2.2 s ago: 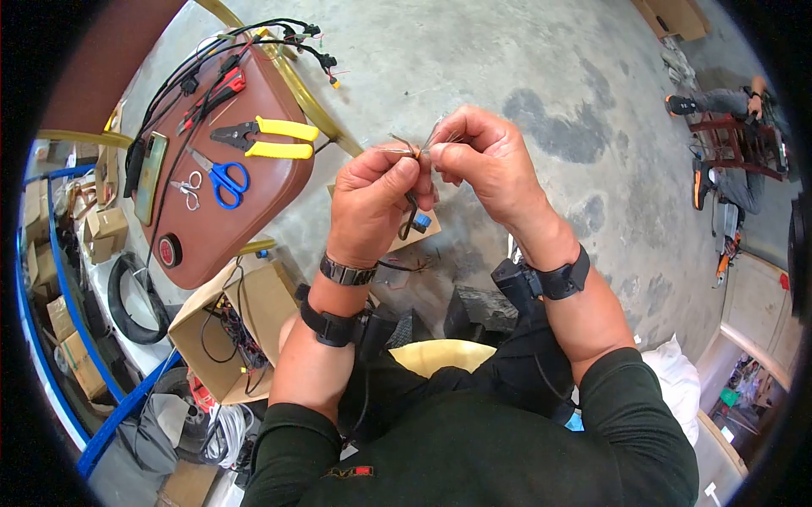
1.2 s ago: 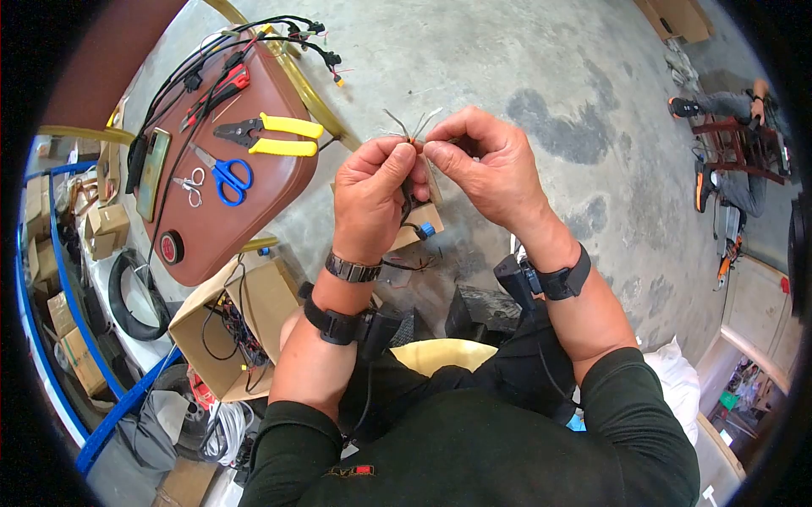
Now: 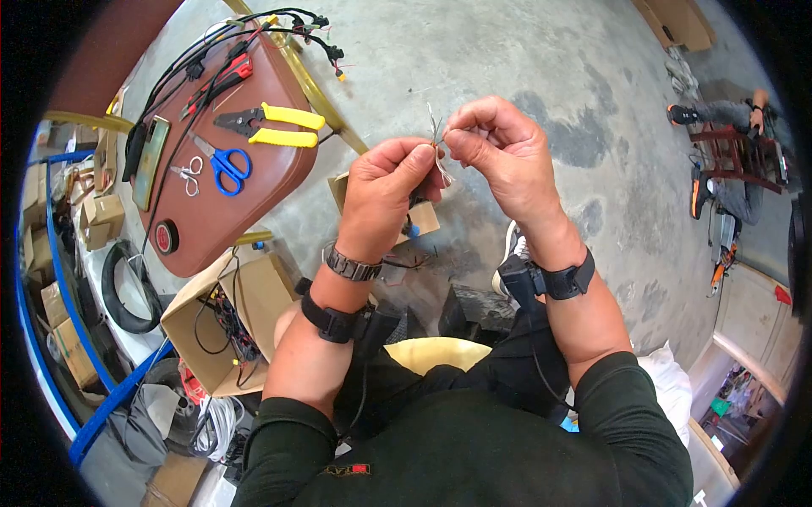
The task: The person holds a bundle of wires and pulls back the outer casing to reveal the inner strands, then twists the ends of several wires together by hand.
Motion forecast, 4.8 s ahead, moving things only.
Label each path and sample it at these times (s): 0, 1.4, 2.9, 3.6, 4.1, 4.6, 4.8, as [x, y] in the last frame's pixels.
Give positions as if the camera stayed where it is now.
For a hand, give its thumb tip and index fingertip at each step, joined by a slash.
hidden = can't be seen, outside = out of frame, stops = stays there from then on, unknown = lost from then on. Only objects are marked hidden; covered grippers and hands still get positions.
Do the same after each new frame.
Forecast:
left hand: [422, 144]/[438, 148] [415, 142]/[432, 147] [421, 148]/[434, 163] [418, 148]/[430, 162] [425, 156]/[434, 156] [424, 160]/[430, 164] [418, 157]/[426, 162]
right hand: [451, 137]/[454, 130] [453, 135]/[451, 128] [464, 142]/[458, 143] [458, 135]/[450, 157] [452, 147]/[449, 162] [447, 159]/[448, 153] [445, 153]/[447, 152]

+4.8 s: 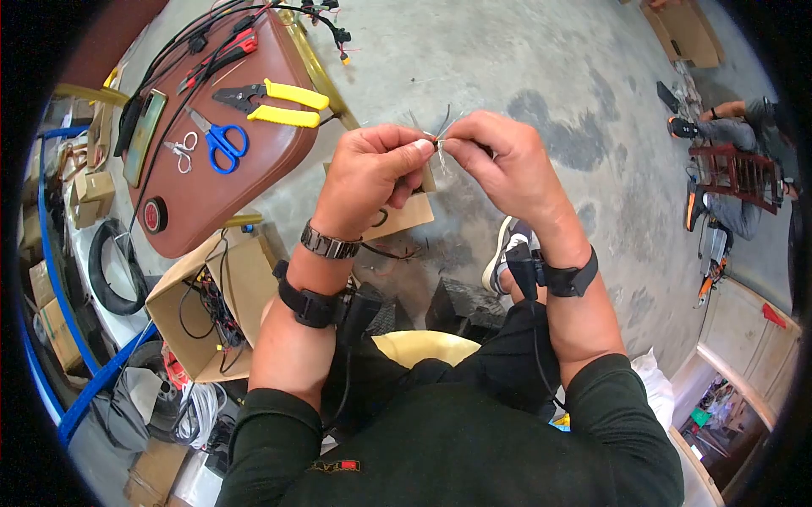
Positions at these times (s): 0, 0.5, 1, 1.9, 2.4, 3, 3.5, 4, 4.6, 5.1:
black cable with stripped wire ends and blue connector: [435, 142] [432, 138] [428, 138] [423, 133] [419, 136] [425, 140] [416, 131] [432, 143] [430, 147] [429, 138]
left hand: [426, 145]/[433, 150] [428, 150]/[428, 140] [421, 146]/[424, 141] [419, 142]/[420, 135] [412, 141]/[418, 142] [418, 149]/[421, 142] [409, 140]/[412, 135] [422, 153]/[425, 146] [419, 156]/[420, 149] [424, 146]/[427, 146]
right hand: [455, 143]/[456, 142] [464, 131]/[458, 157] [453, 145]/[451, 148] [463, 116]/[457, 151] [450, 142]/[456, 136] [460, 122]/[449, 153] [446, 139]/[452, 145] [451, 139]/[444, 156] [440, 152]/[439, 157] [453, 129]/[453, 127]

